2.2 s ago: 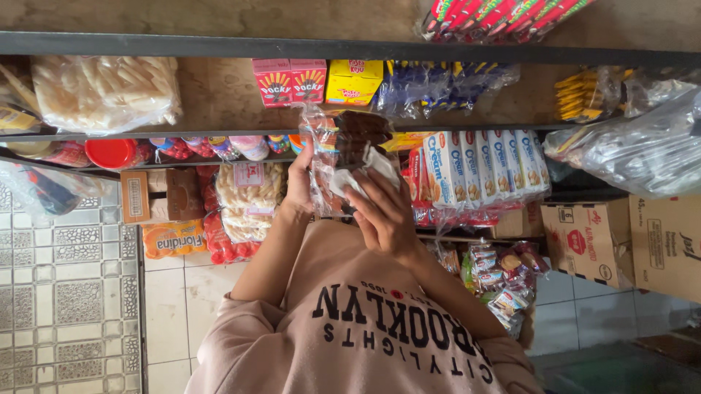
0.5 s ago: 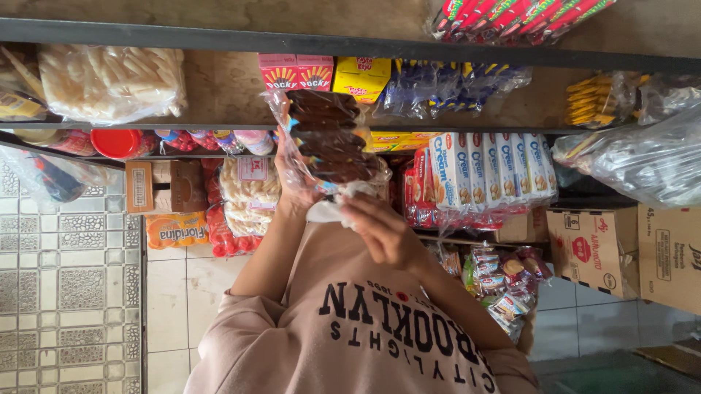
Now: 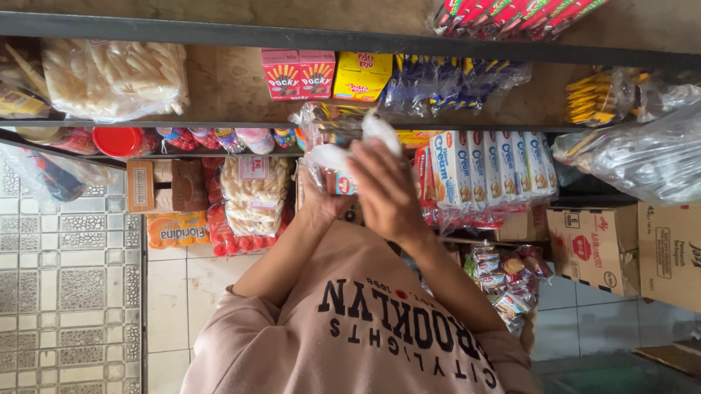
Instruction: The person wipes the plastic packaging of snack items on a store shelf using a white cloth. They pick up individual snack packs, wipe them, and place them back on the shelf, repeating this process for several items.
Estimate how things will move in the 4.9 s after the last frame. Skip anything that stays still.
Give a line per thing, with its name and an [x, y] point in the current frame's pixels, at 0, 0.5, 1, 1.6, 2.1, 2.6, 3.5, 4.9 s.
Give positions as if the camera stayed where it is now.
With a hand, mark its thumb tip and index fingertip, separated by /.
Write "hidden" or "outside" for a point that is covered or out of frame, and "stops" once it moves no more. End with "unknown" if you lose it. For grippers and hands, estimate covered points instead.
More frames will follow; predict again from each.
white cloth: [356, 144] [353, 176] [418, 128] [426, 132] [359, 149] [380, 127] [386, 128] [427, 151]
brown wrapped cracker multipack: [331, 148] [342, 149] [343, 151] [351, 164] [348, 166] [357, 171] [361, 172] [343, 145]
left hand: [303, 149]/[343, 137] [297, 161]/[344, 148] [297, 146]/[336, 137] [348, 194]/[318, 127] [346, 192]/[329, 135] [354, 199]/[337, 148] [355, 209]/[362, 165] [339, 165]/[304, 115]
right hand: [364, 183]/[355, 162] [358, 200]/[344, 185] [421, 153]/[417, 131] [433, 163]/[430, 135] [373, 183]/[359, 162] [393, 162]/[386, 138] [360, 194]/[398, 140] [422, 160]/[432, 142]

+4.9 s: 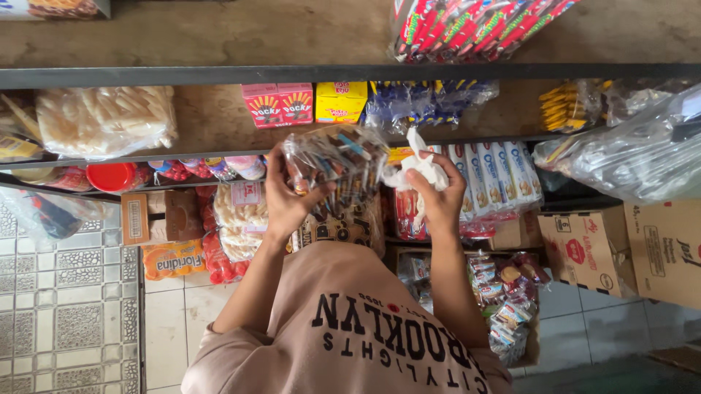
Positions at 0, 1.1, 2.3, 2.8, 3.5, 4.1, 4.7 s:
white cloth: [417, 167] outside outside stops
brown wrapped cracker multipack: [334, 166] [252, 160] [334, 171] [488, 181] outside outside outside
left hand: [332, 184]/[297, 142] [244, 173]/[206, 138] [293, 193]/[289, 134] [433, 191]/[437, 154] [617, 179]/[655, 112] [639, 87]/outside [592, 92]/[600, 46]
right hand: [411, 175]/[419, 157] outside [358, 193]/[378, 105] [520, 224]/[577, 150] [682, 124]/outside outside outside

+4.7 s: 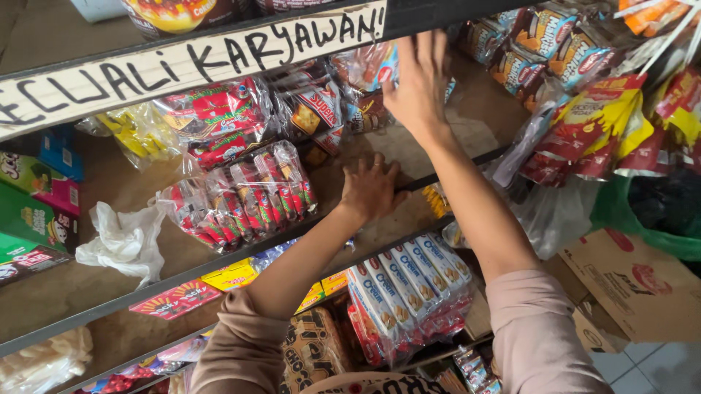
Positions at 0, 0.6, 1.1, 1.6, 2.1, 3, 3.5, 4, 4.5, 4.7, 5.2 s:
brown wrapped cracker multipack: [375, 66] [357, 66] [348, 69] [360, 73] [371, 88] hidden hidden hidden hidden hidden hidden
left hand: [408, 197]/[395, 165] [404, 185]/[393, 151] [400, 180]/[389, 146] [410, 187]/[398, 156] [414, 213]/[416, 192] [298, 323]/[296, 317] [262, 370]/[257, 365] outside outside outside outside
right hand: [387, 80]/[395, 25] [350, 10]/[354, 7] outside [353, 37]/[353, 30] [377, 115]/[371, 108] [313, 295]/[304, 291] [285, 367]/[277, 356] outside outside outside outside

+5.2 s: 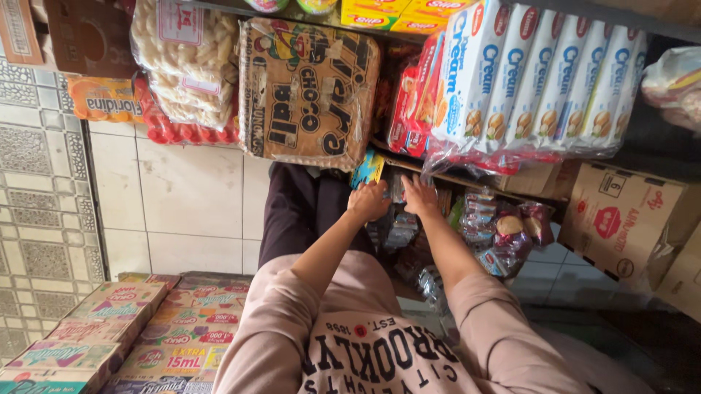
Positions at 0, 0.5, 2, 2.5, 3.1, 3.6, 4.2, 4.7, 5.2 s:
white cloth: hidden hidden hidden hidden hidden outside outside [338, 49] [240, 66]
white and blue wrapped cracker multipack: [402, 189] [403, 195] [288, 189] [145, 132] outside outside [218, 129] [227, 163] [306, 42]
left hand: [391, 202]/[385, 189] [389, 205]/[387, 191] [299, 246]/[243, 168] [142, 220]/outside outside outside [209, 203]/outside [251, 240]/outside [239, 196]/[64, 60]
right hand: [406, 208]/[401, 172] [399, 194]/[398, 173] [320, 245]/[263, 169] unknown

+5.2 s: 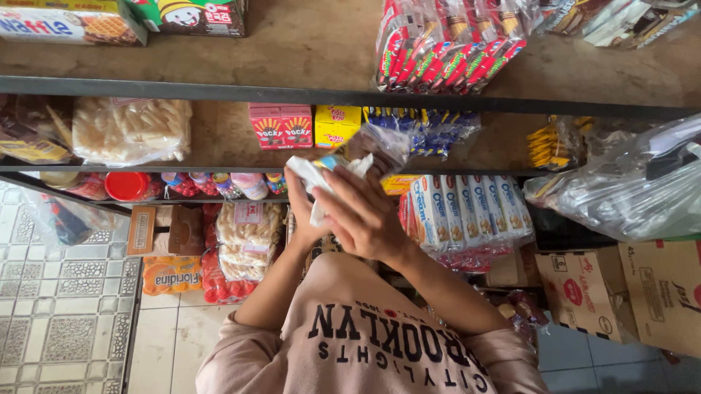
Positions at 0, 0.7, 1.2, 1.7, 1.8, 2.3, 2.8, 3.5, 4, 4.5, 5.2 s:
white cloth: [329, 181] [319, 153] [373, 159] [329, 211] [342, 197] [314, 206] [357, 185] [415, 157] [343, 180] [367, 168] [369, 196]
white and blue wrapped cracker multipack: [356, 164] [323, 158] [321, 164] [328, 169] [325, 170] [338, 173] [360, 180] [362, 194] [332, 174] [323, 175] [315, 172]
left hand: [344, 198]/[308, 165] [316, 170]/[294, 151] [289, 160]/[321, 148] [291, 166]/[321, 155] [295, 166]/[324, 155] [300, 180]/[330, 165] [330, 174]/[354, 170] [342, 184]/[345, 175] [334, 181]/[305, 154] [305, 174]/[289, 151] [293, 181]/[271, 153]
right hand: [330, 214]/[320, 192] [333, 183]/[327, 157] [376, 181]/[371, 157] [340, 219]/[329, 205] [355, 209]/[344, 191] [333, 216]/[321, 200] [381, 187]/[370, 171] [397, 174]/[412, 150] [352, 212]/[347, 185] [366, 196]/[363, 168] [372, 201]/[364, 186]

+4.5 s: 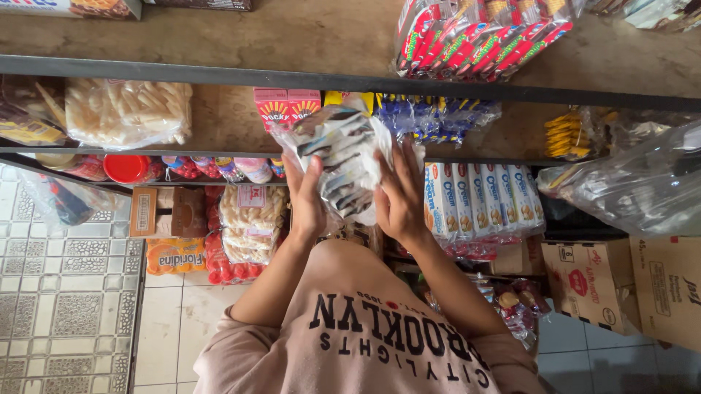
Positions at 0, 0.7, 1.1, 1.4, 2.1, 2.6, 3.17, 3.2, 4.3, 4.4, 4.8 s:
white cloth: [381, 153] [381, 183] [382, 139] [344, 160] [324, 177] [402, 140] [348, 168] [347, 167] [349, 175] [371, 155] [359, 197]
white and blue wrapped cracker multipack: [334, 161] [327, 157] [342, 186] [330, 196] [334, 189] [324, 181] [311, 181] [310, 180] [319, 164] [323, 168] [322, 159]
left hand: [316, 160]/[298, 133] [303, 168]/[280, 135] [348, 211]/[309, 157] [349, 217]/[310, 169] [347, 219]/[305, 174] [299, 210]/[294, 167] [279, 183]/[314, 165] [277, 182]/[312, 163] [303, 181]/[281, 158] [303, 180]/[280, 157] [297, 173]/[269, 155]
right hand: [379, 185]/[378, 155] [386, 190]/[378, 174] [398, 175]/[390, 148] [357, 190]/[346, 160] [341, 204]/[331, 175] [420, 147]/[423, 116] [358, 202]/[346, 169] [359, 203]/[346, 171] [349, 206]/[338, 188] [368, 194]/[358, 174] [349, 223]/[342, 206]

